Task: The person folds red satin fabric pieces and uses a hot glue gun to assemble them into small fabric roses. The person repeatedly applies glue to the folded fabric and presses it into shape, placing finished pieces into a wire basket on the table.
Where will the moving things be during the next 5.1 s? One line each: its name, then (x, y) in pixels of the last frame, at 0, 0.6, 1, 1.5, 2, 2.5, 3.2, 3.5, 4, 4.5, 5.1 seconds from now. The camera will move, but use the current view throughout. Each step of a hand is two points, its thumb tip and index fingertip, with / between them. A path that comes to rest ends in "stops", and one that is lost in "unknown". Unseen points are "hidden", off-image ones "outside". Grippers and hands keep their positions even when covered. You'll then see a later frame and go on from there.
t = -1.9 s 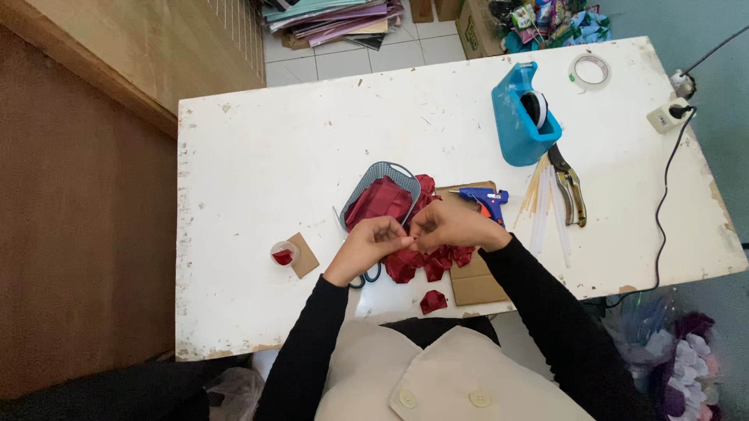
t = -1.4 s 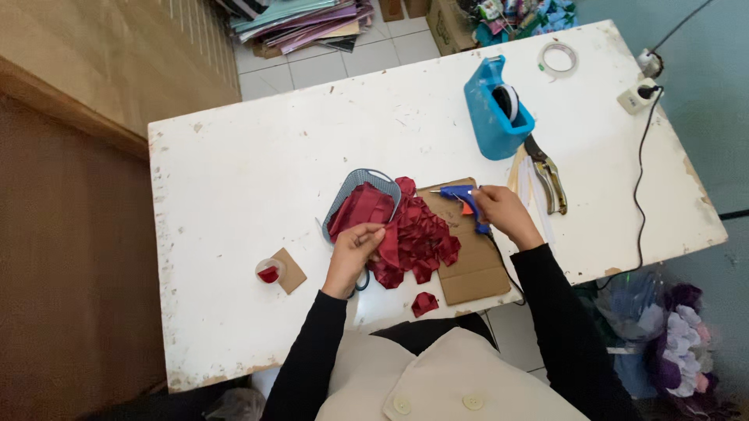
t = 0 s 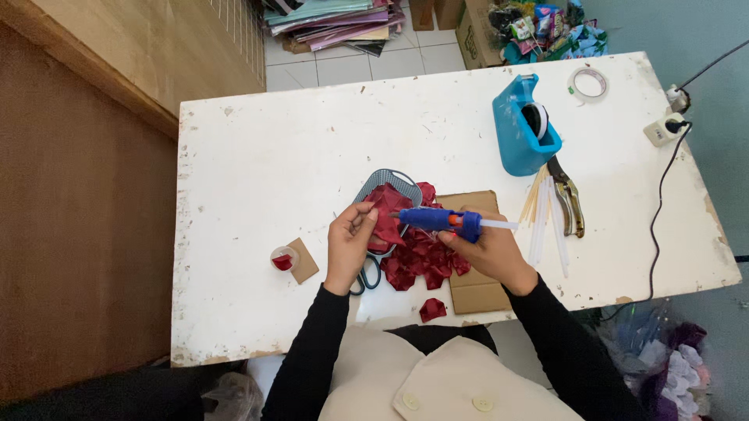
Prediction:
blue hot glue gun: (445, 220) (445, 219) (448, 232) (448, 229) (492, 199) (487, 208) stops
red satin fabric piece: (385, 226) (386, 226) (384, 224) (384, 223) (397, 231) (402, 239) (399, 249) (399, 251) (397, 243) (385, 242) (388, 237)
left hand: (371, 213)/(376, 207) (370, 214)/(375, 207) (368, 213)/(373, 205) (370, 212)/(375, 204) (389, 221)/(392, 216) (398, 228)/(402, 222) (394, 233)/(400, 233) (397, 236)/(402, 236) (399, 243)/(400, 238) (384, 230)/(386, 226) (383, 227)/(384, 222)
right hand: (441, 239)/(459, 237) (440, 234)/(462, 239) (440, 246)/(463, 249) (444, 244)/(465, 246) (489, 211)/(494, 217) (423, 224)/(416, 211) (414, 233)/(409, 237) (416, 239)/(407, 242) (406, 241)/(404, 237) (410, 240)/(406, 230) (399, 252)/(401, 245)

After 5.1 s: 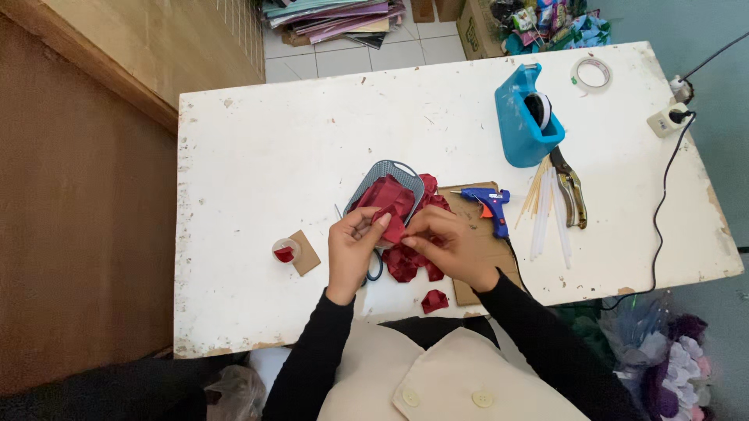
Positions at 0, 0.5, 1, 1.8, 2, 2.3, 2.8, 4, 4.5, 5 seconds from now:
red satin fabric piece: (391, 227) (394, 228) (399, 230) (401, 235) (404, 235) (405, 230) (405, 235) (409, 227) hidden hidden
left hand: (385, 217)/(387, 212) (391, 220)/(391, 214) (385, 223)/(390, 220) (390, 228)/(395, 226) (390, 227)/(397, 224) (393, 224)/(395, 220) (404, 230)/(403, 219) (399, 220)/(401, 215) (378, 221)/(375, 212) (361, 222)/(361, 214)
right hand: (402, 241)/(404, 234) (404, 232)/(407, 226) (413, 223)/(409, 221) (410, 224)/(409, 225) (414, 224)/(412, 223) (415, 223)/(410, 221) (408, 230)/(407, 227) (419, 219)/(419, 217) (425, 244)/(426, 236) (395, 222)/(406, 219)

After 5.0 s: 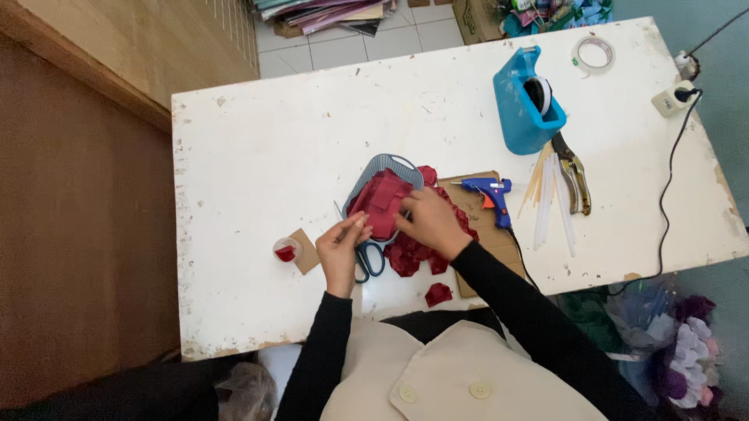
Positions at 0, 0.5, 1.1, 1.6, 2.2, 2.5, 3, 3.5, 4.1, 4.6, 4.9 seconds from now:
blue hot glue gun: (490, 188) (490, 188) (490, 188) (489, 185) (449, 213) (441, 215) (441, 215) (442, 226) (441, 226) (500, 183) (493, 191)
red satin fabric piece: hidden (376, 203) (391, 221) (382, 219) (384, 215) (384, 217) (386, 217) (384, 217) (383, 217) (390, 216) (390, 220)
left hand: (361, 220)/(361, 212) (348, 219)/(348, 209) (388, 210)/(387, 201) (381, 212)/(377, 207) (380, 217)/(380, 194) (381, 218)/(381, 195) (381, 219)/(382, 196) (378, 220)/(377, 197) (380, 218)/(377, 193) (385, 221)/(382, 189) (383, 218)/(375, 196)
right hand: (395, 218)/(406, 214) (390, 198)/(391, 197) (426, 228)/(428, 223) (490, 207)/(504, 201) (453, 236)/(462, 233) (440, 229)/(457, 239) (439, 230)/(460, 244) (443, 240)/(457, 246) (441, 242)/(462, 246) (495, 201)/(506, 199) (489, 210)/(500, 214)

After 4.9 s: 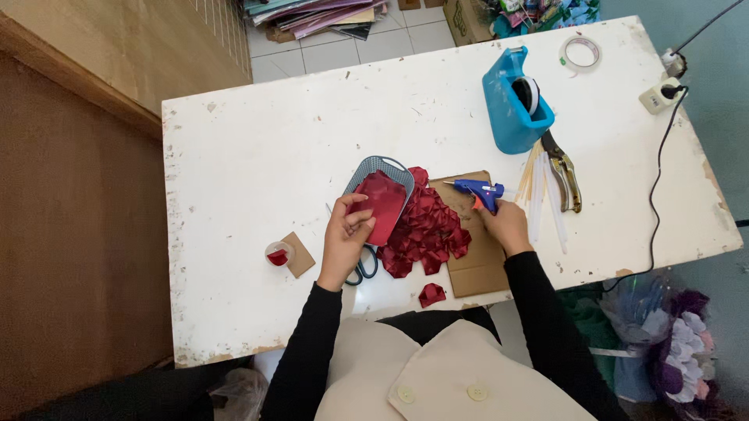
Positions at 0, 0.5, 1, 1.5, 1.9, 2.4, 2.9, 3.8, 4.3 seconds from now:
red satin fabric piece: (378, 221) (391, 230) (387, 207) (397, 232) (391, 233) (392, 235) (390, 235) (389, 234) (374, 225)
left hand: (371, 219)/(362, 198) (382, 228)/(379, 195) (367, 210)/(378, 210) (384, 220)/(388, 227) (380, 217)/(387, 214) (377, 212)/(384, 211) (382, 222)/(381, 216) (387, 224)/(385, 219) (357, 211)/(360, 210)
right hand: (479, 209)/(490, 213) (404, 223)/(399, 215) (414, 199)/(407, 200) (394, 214)/(393, 208) (396, 222)/(391, 217) (405, 223)/(391, 220) (390, 223)/(385, 206) (387, 214)/(387, 214) (390, 242)/(386, 235)

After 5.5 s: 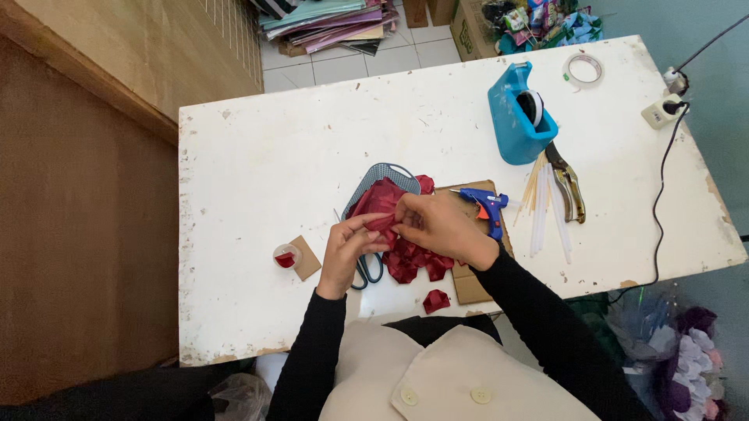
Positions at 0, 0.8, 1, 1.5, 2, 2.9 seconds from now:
red satin fabric piece: (383, 221) (387, 219) (387, 219) (393, 221) (395, 227) (414, 257)
left hand: (377, 232)/(385, 218) (386, 224)/(386, 219) (383, 235)/(386, 212) (385, 227)/(387, 226) (389, 231)/(392, 233) (416, 246)/(417, 240)
right hand: (398, 230)/(398, 221) (390, 222)/(395, 211) (402, 223)/(400, 216) (403, 230)/(401, 223) (403, 229)/(404, 231) (422, 238)/(423, 239)

